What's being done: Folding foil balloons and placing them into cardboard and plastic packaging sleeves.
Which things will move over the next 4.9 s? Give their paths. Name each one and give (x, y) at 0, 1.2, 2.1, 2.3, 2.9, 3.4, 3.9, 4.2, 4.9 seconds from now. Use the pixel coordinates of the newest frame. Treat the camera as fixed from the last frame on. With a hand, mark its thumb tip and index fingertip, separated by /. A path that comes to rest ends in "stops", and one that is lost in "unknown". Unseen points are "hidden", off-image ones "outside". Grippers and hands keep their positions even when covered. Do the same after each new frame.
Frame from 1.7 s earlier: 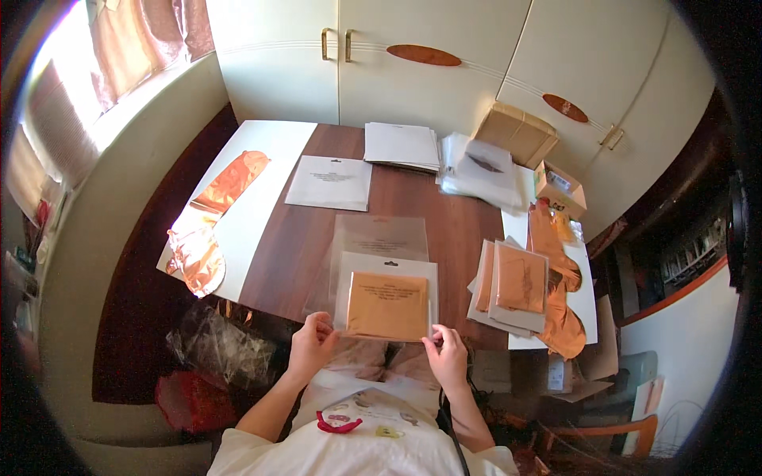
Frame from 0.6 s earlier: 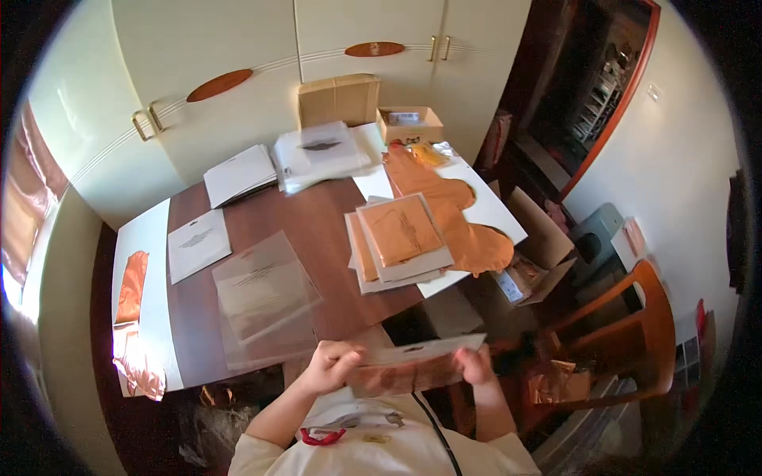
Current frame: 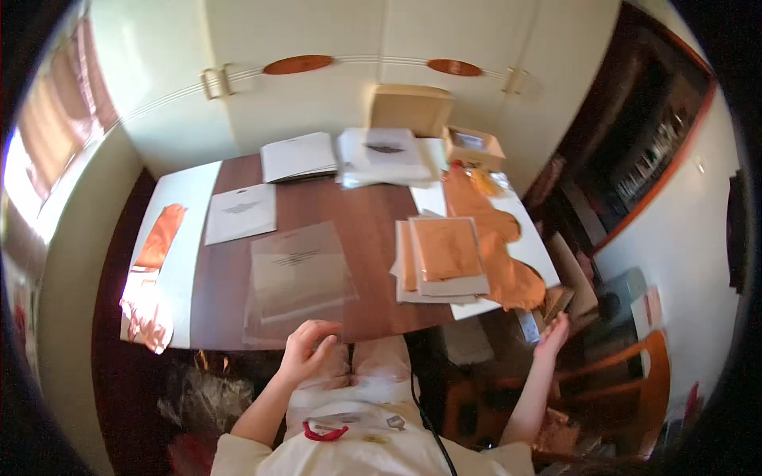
thin pile of clear printed plastic sleeves: (298, 282) (326, 246) (320, 219) stops
printed plastic sleeve with white card insert: (448, 253) (448, 253) (442, 250) (441, 250) (316, 295) (295, 300) (302, 298) stops
copper foil balloon with red mark: (446, 248) (446, 248) (440, 247) (441, 246) (312, 296) (294, 301) (300, 299) stops
left hand: (331, 340)/(335, 325) (251, 413)/(242, 409) (325, 375)/(325, 375) (335, 362)/(337, 358) (288, 329)/(296, 318) (284, 325)/(280, 304) (289, 319)/(286, 296) unknown
right hand: (565, 313)/(558, 314) (345, 281)/(347, 257) (427, 271)/(443, 250) (418, 277)/(442, 252) (378, 328)/(360, 318) (316, 346)/(305, 332) (296, 346)/(294, 337) (298, 341)/(298, 337) (308, 360)/(304, 354)

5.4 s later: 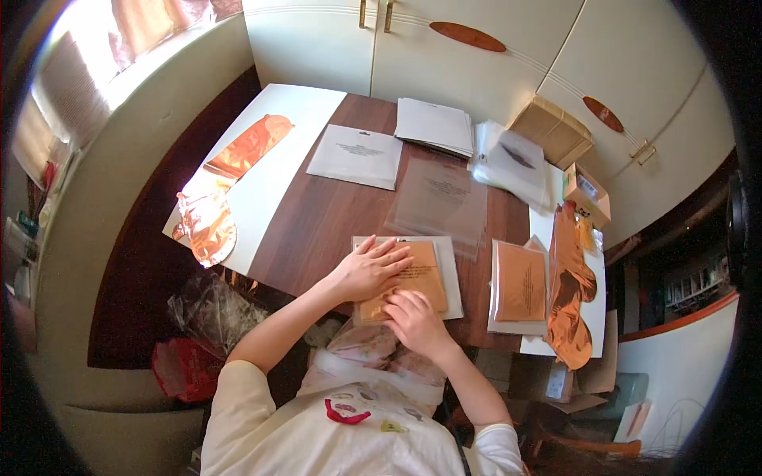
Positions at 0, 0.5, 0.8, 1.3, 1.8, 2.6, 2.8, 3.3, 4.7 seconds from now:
printed plastic sleeve with white card insert: (407, 278) (408, 278) (406, 274) (402, 275) (403, 275) (400, 251) (400, 249) (398, 250) (389, 258)
copper foil balloon with red mark: (404, 280) (404, 279) (402, 275) (399, 274) (398, 276) (395, 249) (395, 248) (392, 249) (383, 256)
left hand: (396, 283)/(408, 258) (398, 282)/(410, 257) (397, 277)/(409, 252) (392, 276)/(405, 253) (358, 331)/(363, 317) (351, 301)/(350, 293) (353, 297)/(348, 292) (354, 291)/(342, 290) (355, 284)/(352, 278)
right hand: (388, 322)/(387, 307) (399, 339)/(396, 323) (428, 317)/(427, 309) (424, 348)/(429, 331) (427, 336)/(430, 325) (420, 321)/(423, 304) (420, 311)/(423, 300) (423, 299)/(436, 296) (399, 289)/(394, 277)

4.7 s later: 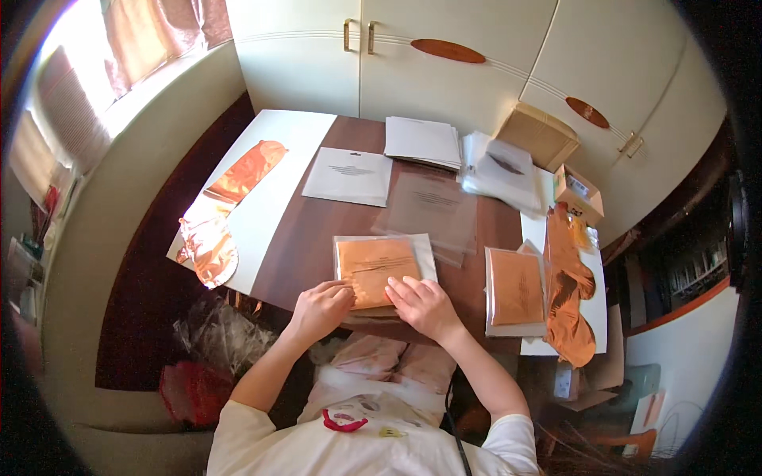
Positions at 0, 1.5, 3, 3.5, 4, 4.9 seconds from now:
printed plastic sleeve with white card insert: (385, 273) (305, 194) (289, 213) stops
copper foil balloon with red mark: (379, 271) (447, 281) (408, 287) (413, 284) (419, 277) (431, 277)
left hand: (354, 299)/(350, 294) (254, 194)/(252, 182) (387, 317)/(384, 288) (394, 347)/(396, 322) (392, 308)/(388, 278) (406, 290)/(424, 266)
right hand: (397, 302)/(391, 290) (471, 287)/(470, 283) (435, 309)/(436, 282) (468, 253)/(484, 241) (442, 258)/(442, 245) (454, 334)/(457, 330)

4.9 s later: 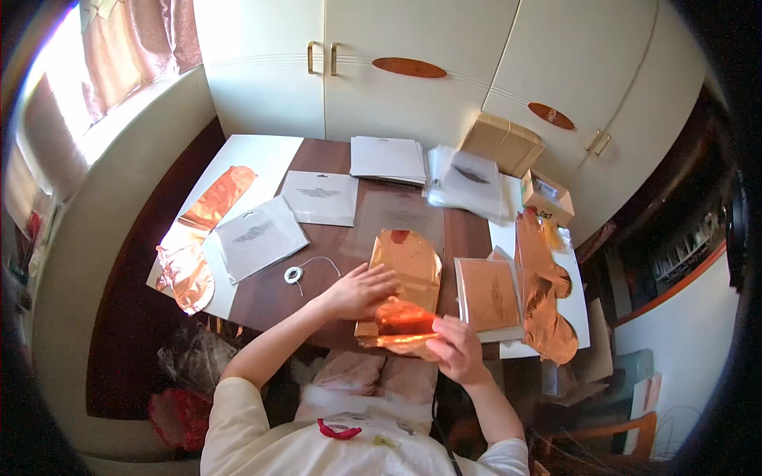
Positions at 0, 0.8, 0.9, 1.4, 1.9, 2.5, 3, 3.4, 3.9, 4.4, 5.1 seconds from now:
copper foil balloon with red mark: (401, 292) (394, 279) (395, 279) (392, 278) (392, 280) stops
left hand: (379, 306)/(394, 281) (386, 270)/(384, 240) (385, 273)/(382, 243) unknown
right hand: (428, 345)/(429, 340) (423, 349)/(423, 332) (424, 315)/(427, 294) (403, 285)/(412, 263) (394, 286)/(409, 258) (392, 288)/(404, 265) (390, 288)/(410, 260) (389, 290)/(409, 262) (403, 283)/(409, 259) (416, 298)/(416, 282) (414, 346)/(418, 311)

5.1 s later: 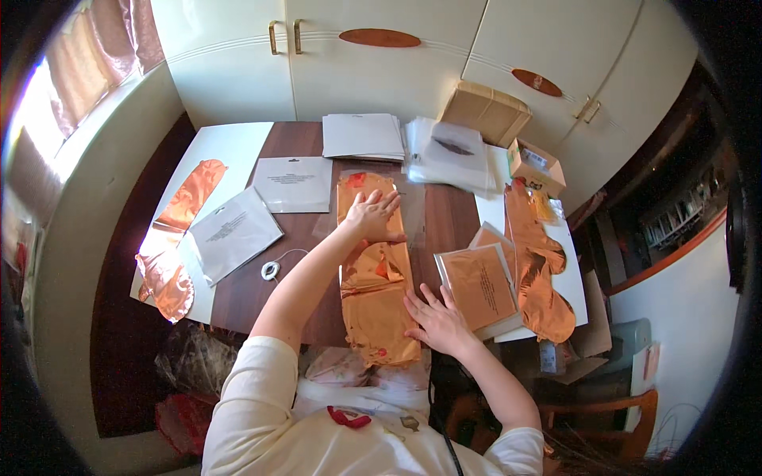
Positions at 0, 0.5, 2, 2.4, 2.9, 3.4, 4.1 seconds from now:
left hand: (404, 241)/(396, 195) (377, 236)/(371, 220) (366, 275)/(354, 234) (368, 285)/(354, 234) (367, 288)/(354, 235) (403, 258)/(403, 233) (404, 209)/(392, 196)
right hand: (405, 333)/(406, 296) (406, 327)/(406, 299) (405, 325)/(402, 304) (407, 323)/(402, 312) (376, 272)/(385, 242) stops

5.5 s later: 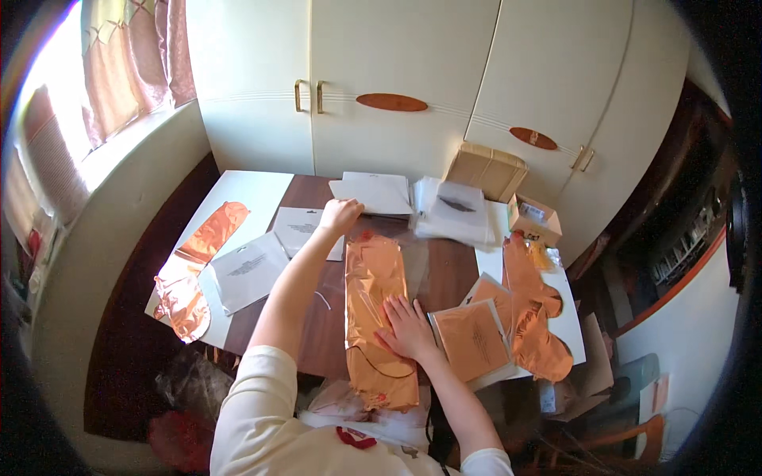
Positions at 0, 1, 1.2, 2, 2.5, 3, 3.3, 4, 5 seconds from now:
copper foil balloon with red mark: (377, 319) (380, 341) (380, 341) (380, 362) (380, 375) (377, 316) (378, 316) (371, 325) (367, 326)
white cardboard card with hang slot: (370, 196) (371, 289) (372, 296) (371, 309) (372, 316) (370, 316) (371, 316) (364, 328) (364, 328)
left hand: (356, 215)/(355, 214) (345, 321)/(352, 314) (344, 330)/(352, 322) (340, 385)/(354, 338) (342, 370)/(350, 349) (356, 345)/(343, 340) (355, 340)/(344, 337) (397, 400)/(392, 360) (392, 401)/(391, 358)
right hand: (377, 329)/(389, 300) (414, 321)/(406, 305) (413, 329)/(403, 315) (420, 367)/(404, 341) (411, 369)/(400, 349) (402, 337)/(410, 324) (401, 337)/(410, 317) (397, 342)/(402, 316) (386, 320)/(384, 305)

